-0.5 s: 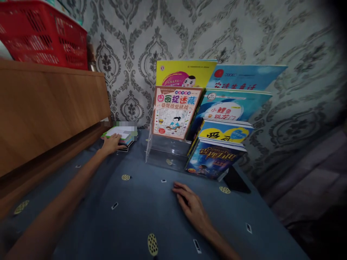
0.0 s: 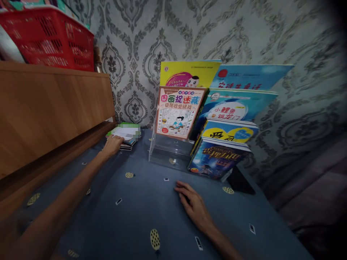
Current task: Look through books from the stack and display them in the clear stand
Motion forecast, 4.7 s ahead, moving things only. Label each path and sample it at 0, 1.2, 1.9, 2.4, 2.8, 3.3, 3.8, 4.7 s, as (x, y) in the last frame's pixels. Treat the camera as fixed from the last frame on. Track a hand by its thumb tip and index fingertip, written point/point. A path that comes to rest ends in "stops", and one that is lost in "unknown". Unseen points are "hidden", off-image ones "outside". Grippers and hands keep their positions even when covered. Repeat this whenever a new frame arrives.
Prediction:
thin white booklet with grey band: (125, 133) (145, 201) (150, 205) (147, 204) (152, 205) (149, 205) (145, 205) (150, 207)
left hand: (122, 142)/(124, 143) (144, 185)/(151, 182) (140, 178)/(137, 179) (139, 179)/(138, 180) (148, 186)/(149, 186) (130, 195)/(135, 184) (127, 196)/(132, 184) (122, 225)/(127, 209)
right hand: (180, 193)/(173, 191) (168, 211)/(161, 200) (170, 206)/(165, 196) (145, 207)/(149, 189) (174, 206)/(173, 193) (173, 205)/(172, 193) (157, 229)/(162, 205) (175, 235)/(174, 212)

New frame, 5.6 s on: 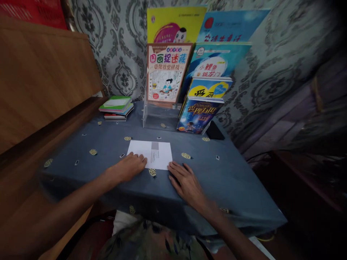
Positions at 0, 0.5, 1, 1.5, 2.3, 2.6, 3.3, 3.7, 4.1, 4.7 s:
thin white booklet with grey band: (150, 155) (158, 153) (153, 155) (152, 158) (150, 152) (152, 152) stops
left hand: (136, 165)/(146, 163) (145, 158)/(144, 164) (138, 151)/(139, 147) (143, 149)/(144, 142) (144, 145)/(146, 139) (145, 146)/(146, 141) (145, 146)/(148, 144) (162, 145)/(169, 144) (161, 181)/(175, 180) (148, 151)/(148, 145)
right hand: (171, 176)/(164, 168) (175, 159)/(175, 148) (166, 152)/(166, 142) (149, 147)/(143, 138) (162, 146)/(161, 138) (159, 143)/(159, 136) (161, 143)/(159, 136) (165, 134)/(162, 130) (163, 137)/(162, 133) (145, 139)/(141, 134)

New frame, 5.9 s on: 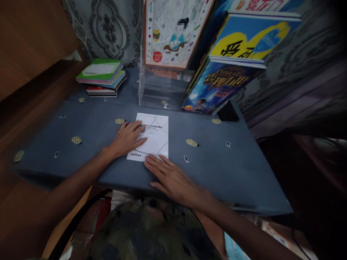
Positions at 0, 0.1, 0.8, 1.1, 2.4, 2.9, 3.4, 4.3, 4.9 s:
thin white booklet with grey band: (150, 137) (150, 137) (147, 131) (146, 131) (167, 117) (164, 115) (166, 112) (183, 4) outside
left hand: (145, 138)/(145, 127) (145, 138)/(145, 127) (140, 130)/(138, 119) (130, 113)/(127, 106) (149, 120)/(151, 120) unknown
right hand: (150, 183)/(141, 163) (157, 180)/(148, 162) (159, 135)/(154, 128) (160, 137)/(155, 129) (178, 127)/(179, 113) (181, 126)/(178, 115) (182, 121)/(174, 117) (219, 22)/(213, 36) (212, 8)/(206, 16)

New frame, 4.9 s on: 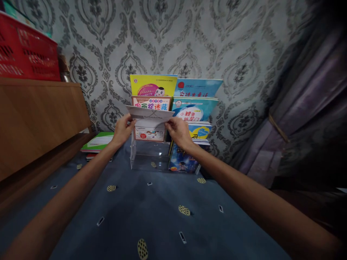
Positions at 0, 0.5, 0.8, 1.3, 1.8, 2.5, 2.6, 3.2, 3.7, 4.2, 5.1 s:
thin white booklet with grey band: (150, 120) (150, 121) (151, 124) (150, 125) (150, 123) (150, 120) (150, 121) (149, 123) (150, 123) (151, 123) (150, 127)
left hand: (135, 120)/(137, 121) (135, 121)/(137, 120) (135, 125)/(137, 124) (135, 125)/(134, 122) (136, 124)/(133, 124) (135, 122)/(135, 122) (135, 123)/(135, 122) (135, 124)/(131, 119) (135, 124)/(133, 122) (135, 125)/(134, 124) (113, 150)/(106, 144)
right hand: (167, 124)/(165, 127) (166, 125)/(164, 127) (168, 122)/(164, 117) (167, 123)/(164, 116) (166, 121)/(166, 111) (161, 128)/(161, 118) (162, 128)/(161, 119) (162, 129)/(162, 118) (165, 127)/(164, 119) (165, 129)/(163, 121) (159, 180)/(153, 171)

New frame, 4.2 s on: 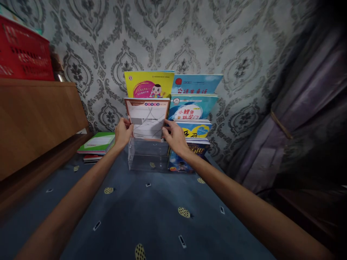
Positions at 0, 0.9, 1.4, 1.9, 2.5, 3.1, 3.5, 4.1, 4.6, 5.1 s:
green booklet with white text panel: (98, 142) (99, 142) (99, 142) (100, 145) (101, 149) (96, 159) (96, 189) (101, 204) (145, 213) (148, 210)
left hand: (132, 125)/(130, 124) (110, 150)/(103, 145) (101, 156)/(101, 150) unknown
right hand: (163, 128)/(160, 120) (157, 181)/(151, 172) (154, 192)/(148, 186) (154, 192)/(149, 186) (154, 192)/(149, 187) (153, 193)/(147, 188) (153, 194)/(147, 189) (152, 194)/(146, 189) (156, 191)/(152, 184) (158, 192)/(154, 184)

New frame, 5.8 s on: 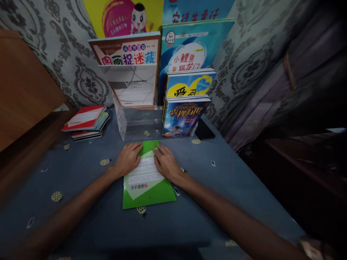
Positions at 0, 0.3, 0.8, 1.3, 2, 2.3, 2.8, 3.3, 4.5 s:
left hand: (138, 154)/(144, 146) (150, 151)/(158, 145) (148, 148)/(158, 142) (148, 148)/(157, 140) (149, 148)/(158, 145) (150, 148)/(158, 146) (136, 172)/(144, 167) (104, 215)/(125, 212) (163, 211)/(180, 207)
right hand: (155, 157)/(151, 151) (155, 157)/(152, 151) (155, 153)/(153, 145) (155, 151)/(153, 143) (166, 179)/(157, 168) (176, 210)/(163, 196) (177, 216)/(163, 200) (176, 216)/(163, 200) (174, 202)/(162, 189)

